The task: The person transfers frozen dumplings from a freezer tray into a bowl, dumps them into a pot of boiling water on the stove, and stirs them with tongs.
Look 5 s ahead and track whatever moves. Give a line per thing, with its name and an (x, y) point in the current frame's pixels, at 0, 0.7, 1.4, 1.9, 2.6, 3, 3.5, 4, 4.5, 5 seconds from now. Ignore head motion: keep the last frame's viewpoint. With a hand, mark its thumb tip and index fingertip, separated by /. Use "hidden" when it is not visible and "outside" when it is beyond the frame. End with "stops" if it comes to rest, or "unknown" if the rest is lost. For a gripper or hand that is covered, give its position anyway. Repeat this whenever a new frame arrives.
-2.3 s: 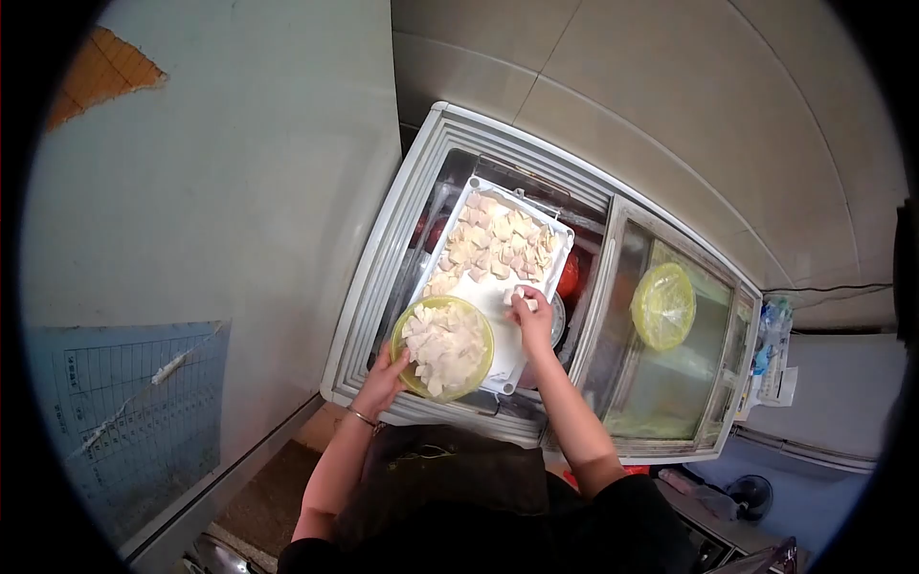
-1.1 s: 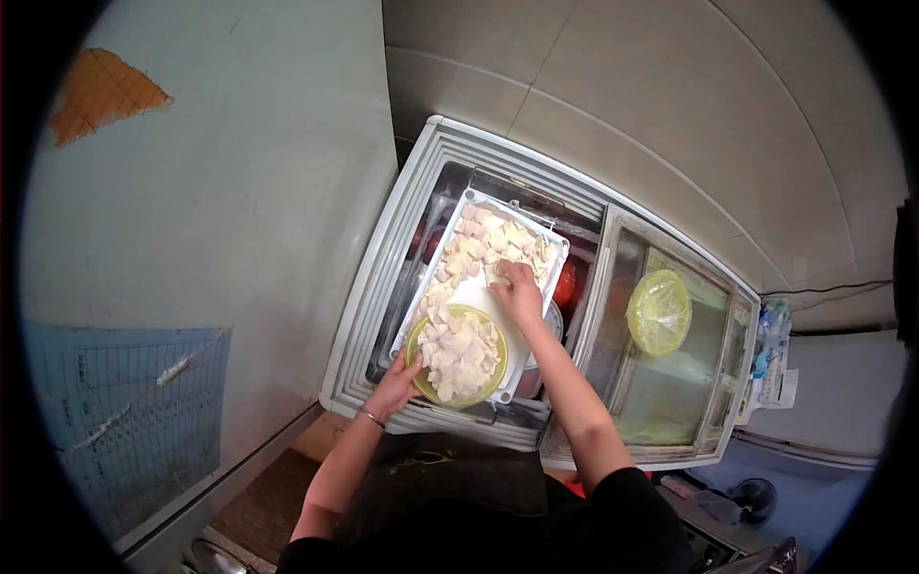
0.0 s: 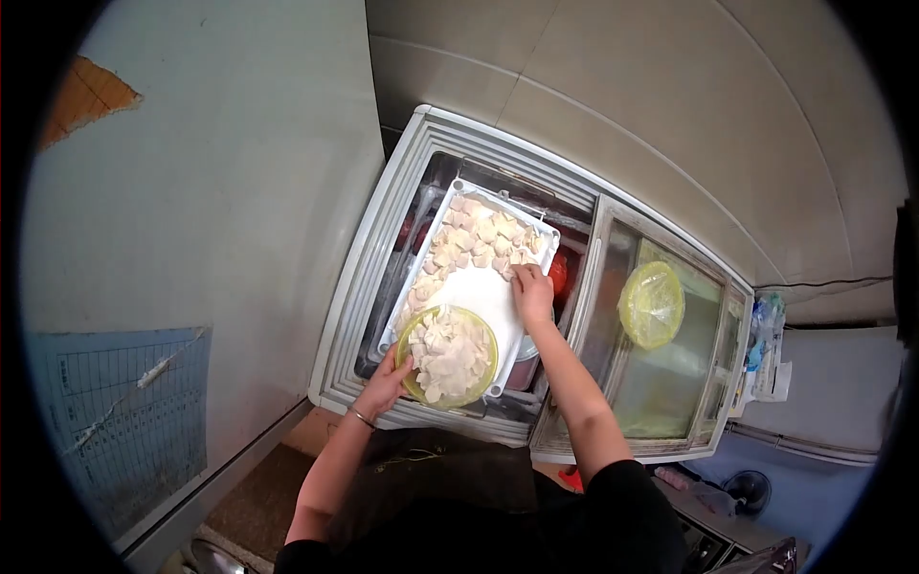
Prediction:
yellow plastic bowl: (447, 357) (447, 357) (449, 354) (438, 353) (427, 381) (401, 486) (386, 566) outside outside outside
pile of frozen dumplings: (448, 354) (448, 354) (443, 348) (438, 349) (428, 378) (401, 485) (383, 566) outside outside outside
left hand: (410, 358)/(411, 341) (410, 358)/(411, 342) (411, 354)/(414, 339) (400, 356)/(403, 342) (386, 396)/(388, 371) (384, 514)/(372, 494) outside outside outside outside
right hand: (515, 280)/(516, 267) (523, 302)/(515, 292) (463, 361)/(453, 347) (498, 304)/(508, 283) (452, 403)/(454, 362) (445, 455)/(432, 427) (446, 444)/(443, 438) (335, 568)/(336, 564) (297, 511)/(291, 509) outside/(318, 573)

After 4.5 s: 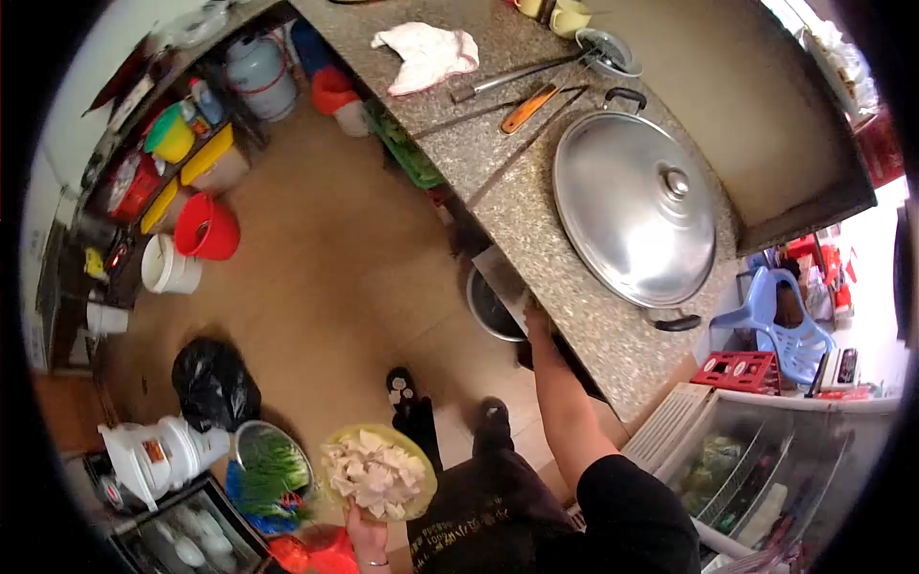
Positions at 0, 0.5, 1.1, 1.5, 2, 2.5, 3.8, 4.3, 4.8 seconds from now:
yellow plastic bowl: (378, 472) (322, 357) (413, 154) (537, 96) (644, 121) (691, 83) outside hidden outside
round steel pot lid: (635, 208) (635, 208) (641, 203) (731, 203) (744, 370) (745, 384) (639, 207) stops
pile of frozen dumplings: (373, 472) (322, 359) (415, 154) (542, 85) (656, 115) (685, 108) hidden hidden hidden
left hand: (354, 499)/(354, 481) (277, 372)/(301, 381) (347, 164)/(361, 160) (492, 53)/(492, 68) (659, 91)/(655, 86) (673, 86)/(676, 78) outside unknown
right hand: (525, 302)/(534, 298) (474, 303)/(473, 304) (674, 173)/(687, 166) (793, 181)/(803, 175) (818, 354)/(831, 350) (819, 375)/(831, 374) (682, 169)/(694, 165) (694, 411)/(707, 411) (371, 558)/(373, 558)

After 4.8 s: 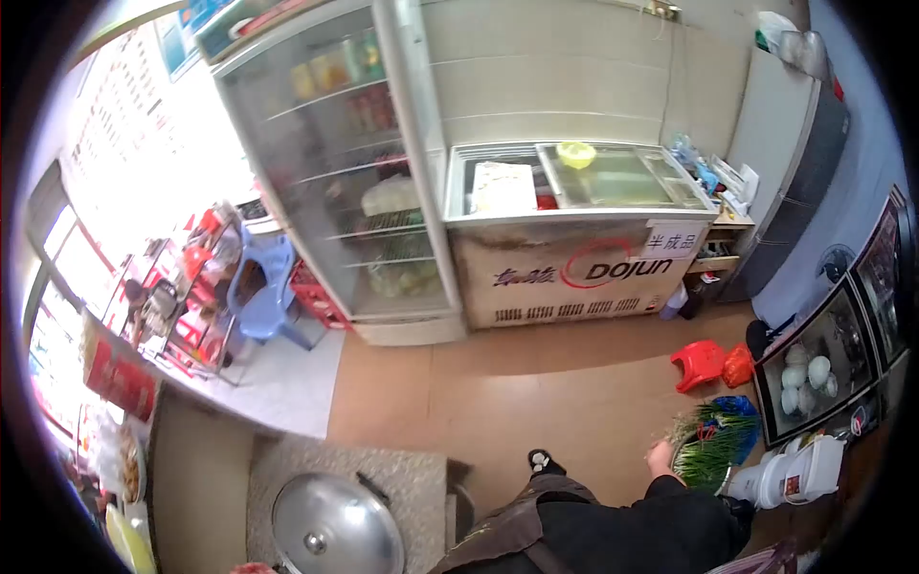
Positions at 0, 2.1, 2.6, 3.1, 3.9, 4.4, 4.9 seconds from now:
sliding glass freezer lid: (609, 177) hidden (517, 130) (520, 149) stops

